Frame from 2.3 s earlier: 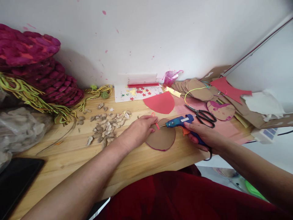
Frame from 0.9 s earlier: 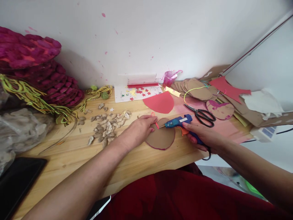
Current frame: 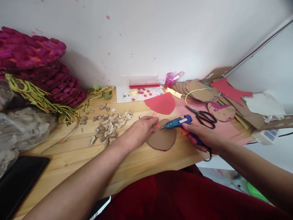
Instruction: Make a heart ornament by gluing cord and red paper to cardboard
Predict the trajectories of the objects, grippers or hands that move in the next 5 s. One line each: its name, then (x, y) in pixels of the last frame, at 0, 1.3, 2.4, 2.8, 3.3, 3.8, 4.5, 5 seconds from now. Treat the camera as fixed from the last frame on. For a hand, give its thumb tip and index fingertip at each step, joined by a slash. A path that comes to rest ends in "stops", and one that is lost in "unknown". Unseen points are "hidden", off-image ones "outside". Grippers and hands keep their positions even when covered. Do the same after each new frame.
blue hot glue gun: (181, 122) (198, 125) (194, 149) (190, 146) (190, 146) (189, 147) (191, 149) (191, 150)
yellow-green cord tassel: hidden (136, 130) (153, 139) stops
left hand: (152, 129)/(160, 123) (134, 133)/(133, 130) (155, 152)/(159, 146) stops
right hand: (181, 124)/(184, 132) (201, 127)/(205, 141) (197, 159)/(203, 167) (193, 156)/(194, 159) (192, 157)/(194, 159) (191, 157)/(195, 160) (192, 160)/(200, 164) (194, 160)/(200, 165)

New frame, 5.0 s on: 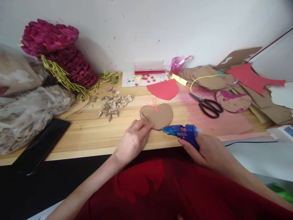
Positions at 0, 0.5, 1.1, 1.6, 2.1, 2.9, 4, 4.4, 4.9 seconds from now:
blue hot glue gun: (183, 131) (186, 129) (190, 112) (174, 119) (178, 109) (166, 109) (161, 108) (159, 110) (159, 111)
yellow-green cord tassel: (147, 119) (147, 120) (157, 137) (161, 145) (164, 136) (160, 132) (160, 128) stops
left hand: (149, 131)/(154, 126) (148, 131)/(153, 126) (155, 146)/(164, 145) (162, 145)/(166, 142) (156, 143)/(160, 140) (155, 137)/(159, 134) (154, 141)/(159, 135) stops
right hand: (182, 139)/(189, 145) (185, 137)/(192, 143) (181, 123)/(182, 124) (167, 133)/(168, 133) (171, 127)/(174, 124) (161, 121)/(164, 117) (161, 120)/(158, 110) (159, 119)/(158, 110) (158, 119)/(156, 108)

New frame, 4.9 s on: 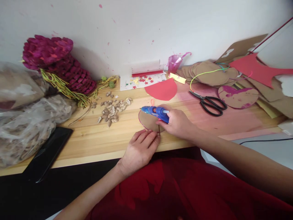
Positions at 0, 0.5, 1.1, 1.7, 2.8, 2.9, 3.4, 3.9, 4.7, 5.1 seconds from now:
blue hot glue gun: (157, 112) (158, 103) (189, 125) (185, 128) (185, 120) (186, 121) (183, 126) (182, 125) (180, 127) (180, 122)
left hand: (154, 143)/(160, 138) (154, 142)/(160, 137) (153, 143)/(159, 137) (153, 143)/(159, 137) (148, 135)/(155, 129) (152, 133)/(155, 125) (146, 131)/(153, 126) (150, 132)/(152, 127) (158, 134)/(155, 131) (157, 135)/(155, 130)
right hand: (157, 121)/(155, 110) (154, 111)/(158, 109) (189, 130)/(193, 138) (183, 134)/(190, 144) (183, 125)/(189, 133) (184, 125)/(189, 133) (181, 132)/(187, 138) (180, 131)/(186, 139) (179, 133)/(186, 143) (177, 127)/(184, 135)

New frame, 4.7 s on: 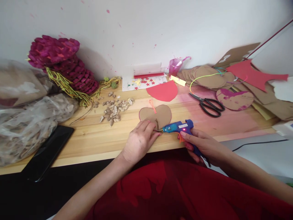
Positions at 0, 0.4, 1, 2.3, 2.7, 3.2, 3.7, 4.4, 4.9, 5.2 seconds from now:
blue hot glue gun: (181, 127) (181, 122) (182, 123) (182, 121) (181, 122) (180, 123) (179, 123) (178, 121) (178, 119) (180, 119)
right hand: (180, 132)/(187, 142) (178, 127)/(185, 135) (181, 129)/(188, 137) (179, 129)/(187, 135) (178, 129)/(183, 135) (179, 130)/(187, 138) (179, 130)/(185, 135) (177, 127)/(182, 130) (178, 127)/(186, 133) (178, 127)/(190, 136)

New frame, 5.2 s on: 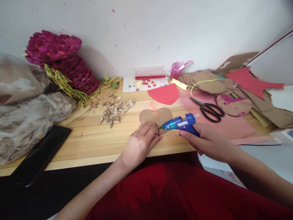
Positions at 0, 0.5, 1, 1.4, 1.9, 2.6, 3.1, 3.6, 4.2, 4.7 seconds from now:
blue hot glue gun: (182, 123) (181, 121) (183, 118) (182, 120) (181, 116) (180, 117) (181, 118) stops
right hand: (180, 131)/(192, 141) (180, 125)/(186, 133) (181, 123)/(185, 130) (179, 125)/(186, 132) (179, 121)/(183, 127) (178, 120)/(184, 127) (178, 123)/(184, 130) stops

